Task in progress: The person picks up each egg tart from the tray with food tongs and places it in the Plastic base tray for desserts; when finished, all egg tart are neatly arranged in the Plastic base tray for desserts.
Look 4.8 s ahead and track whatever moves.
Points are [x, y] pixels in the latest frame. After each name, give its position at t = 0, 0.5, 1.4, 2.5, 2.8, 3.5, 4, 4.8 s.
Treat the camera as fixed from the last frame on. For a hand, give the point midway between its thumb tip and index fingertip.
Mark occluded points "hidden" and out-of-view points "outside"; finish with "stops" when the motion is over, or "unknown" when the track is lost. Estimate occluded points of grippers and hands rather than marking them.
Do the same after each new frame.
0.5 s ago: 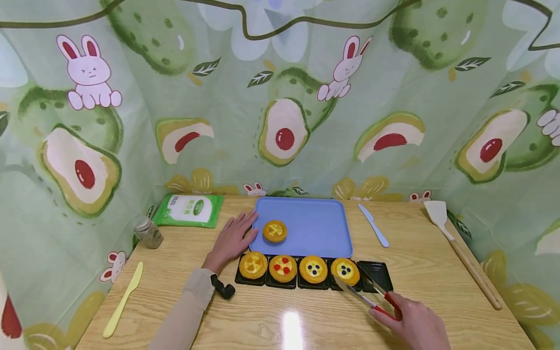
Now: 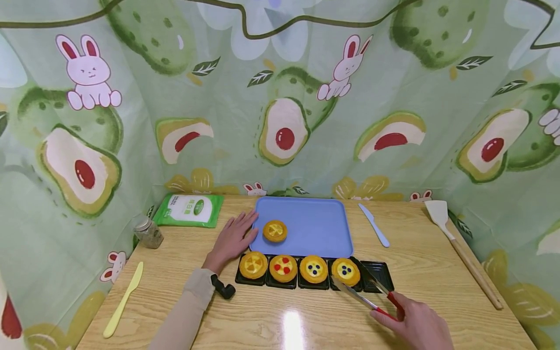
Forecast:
metal food tongs with red handles: [372, 293] [369, 283] [334, 252] [297, 241] stops
right hand: [378, 308] [377, 300] [342, 265] [308, 249] stops

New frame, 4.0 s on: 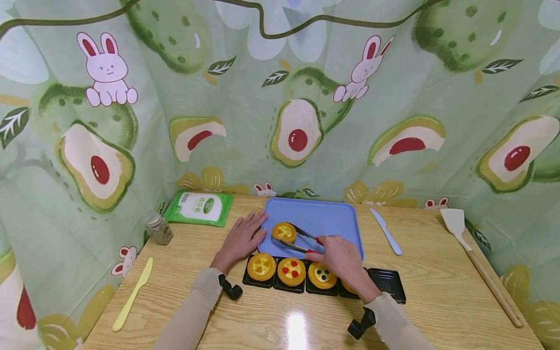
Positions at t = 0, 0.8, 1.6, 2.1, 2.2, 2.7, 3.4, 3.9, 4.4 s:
metal food tongs with red handles: [304, 243] [305, 244] [317, 245] [330, 252] [334, 254] [355, 264] [384, 278] [402, 284] [425, 302]
egg tart with yellow fruit pieces: [284, 233] [285, 233] [294, 232] [306, 237] [310, 239] [330, 245] [357, 254] [374, 258] [396, 274]
right hand: [314, 254] [315, 253] [327, 257] [342, 266] [346, 268] [366, 279] [390, 289] [408, 300] [433, 310]

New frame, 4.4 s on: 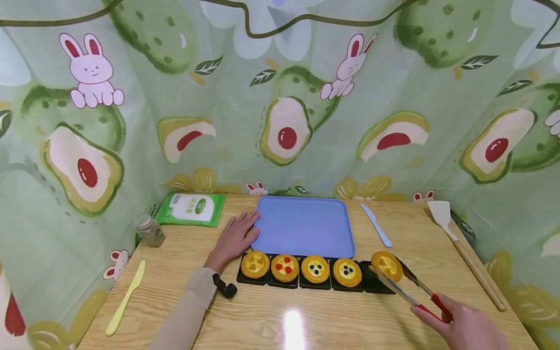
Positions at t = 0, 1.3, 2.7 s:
metal food tongs with red handles: [413, 292] [407, 296] [428, 272]
right hand: [421, 298] [415, 307] [430, 289]

